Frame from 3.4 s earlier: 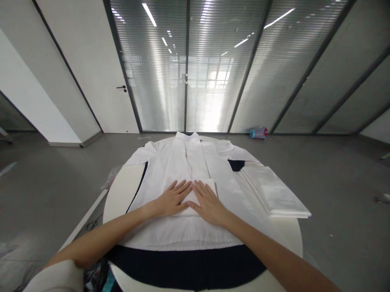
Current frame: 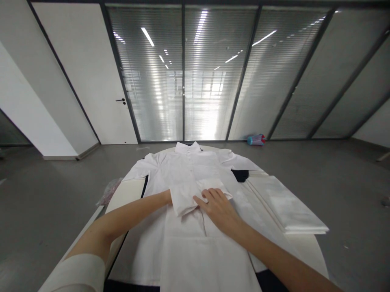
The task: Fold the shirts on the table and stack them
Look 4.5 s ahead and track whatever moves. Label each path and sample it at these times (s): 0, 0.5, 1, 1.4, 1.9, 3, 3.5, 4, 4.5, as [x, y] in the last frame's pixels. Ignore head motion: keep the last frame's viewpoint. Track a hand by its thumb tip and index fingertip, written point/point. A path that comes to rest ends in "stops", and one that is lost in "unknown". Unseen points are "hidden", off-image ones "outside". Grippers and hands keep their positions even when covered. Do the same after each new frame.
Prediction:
white shirt: [201, 235] [203, 235] [203, 237] [202, 239] [204, 243] [203, 238] stops
right hand: [206, 203]/[194, 198] [212, 213]/[202, 208] [215, 221]/[203, 210] [222, 213]/[212, 209] [219, 208]/[211, 203] [214, 191]/[206, 185] [220, 217]/[218, 220] [197, 208]/[195, 190] [212, 197]/[216, 190]

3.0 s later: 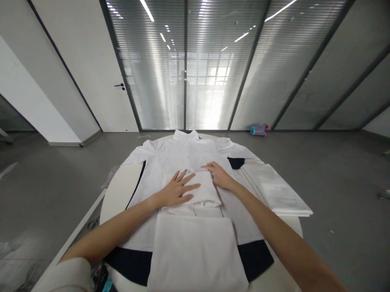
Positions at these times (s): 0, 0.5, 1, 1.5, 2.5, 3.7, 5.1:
white shirt: [194, 217] [193, 218] [194, 217] [194, 218] [191, 181] [192, 207] [189, 203]
left hand: [192, 197]/[200, 186] [193, 201]/[203, 190] [194, 201]/[202, 187] [168, 183]/[165, 173] [172, 160]/[169, 153] [175, 227]/[191, 218] [186, 199]/[186, 182]
right hand: [207, 176]/[200, 171] [211, 199]/[209, 202] [190, 191]/[190, 175] [206, 182]/[210, 176] [207, 156]/[210, 151] [212, 230]/[200, 218] [186, 197]/[191, 180]

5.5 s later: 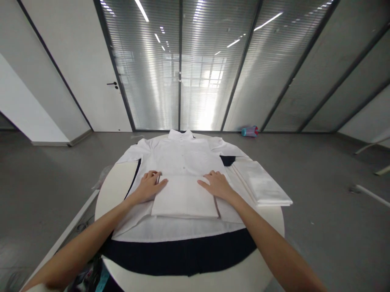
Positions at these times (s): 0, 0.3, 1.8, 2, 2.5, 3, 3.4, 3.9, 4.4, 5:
white shirt: [186, 196] [185, 198] hidden [263, 181] [269, 180] stops
white long-sleeved button-up shirt: [183, 165] [183, 165] [183, 165] [183, 165] [183, 165] [185, 182] stops
left hand: [168, 182]/[164, 175] [161, 203]/[162, 171] unknown
right hand: [196, 182]/[202, 178] [205, 189]/[205, 177] [282, 177]/[288, 169] [253, 165]/[255, 155] [238, 201]/[229, 191] [245, 225]/[236, 216] [240, 227]/[232, 222] [171, 225]/[172, 213] [171, 208]/[165, 208] [170, 227]/[173, 216]

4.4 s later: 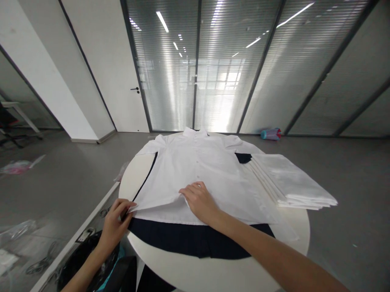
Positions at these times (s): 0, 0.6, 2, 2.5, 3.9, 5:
left hand: [131, 209]/[135, 206] [138, 210]/[142, 205] [170, 213]/[173, 208] [196, 214]/[195, 216] [197, 176]/[200, 169] [175, 153]/[171, 145]
right hand: [184, 194]/[179, 194] [182, 212]/[186, 202] [206, 212]/[205, 210] [207, 207]/[206, 210] [204, 179]/[206, 169] [204, 157]/[208, 153]

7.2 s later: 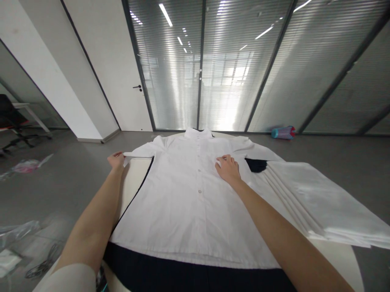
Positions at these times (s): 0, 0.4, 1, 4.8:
right hand: [217, 164]/[217, 160] [216, 161]/[214, 157] [213, 155]/[210, 154] [227, 196]/[231, 200]

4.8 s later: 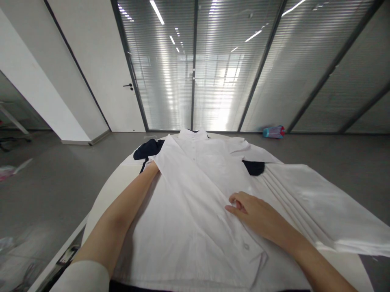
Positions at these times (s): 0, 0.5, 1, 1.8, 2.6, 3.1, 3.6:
right hand: [227, 205]/[232, 209] [231, 214]/[231, 206] [233, 220]/[242, 221] [231, 211]/[245, 220] [235, 221]/[230, 202] [241, 224]/[233, 202] [235, 216]/[234, 208]

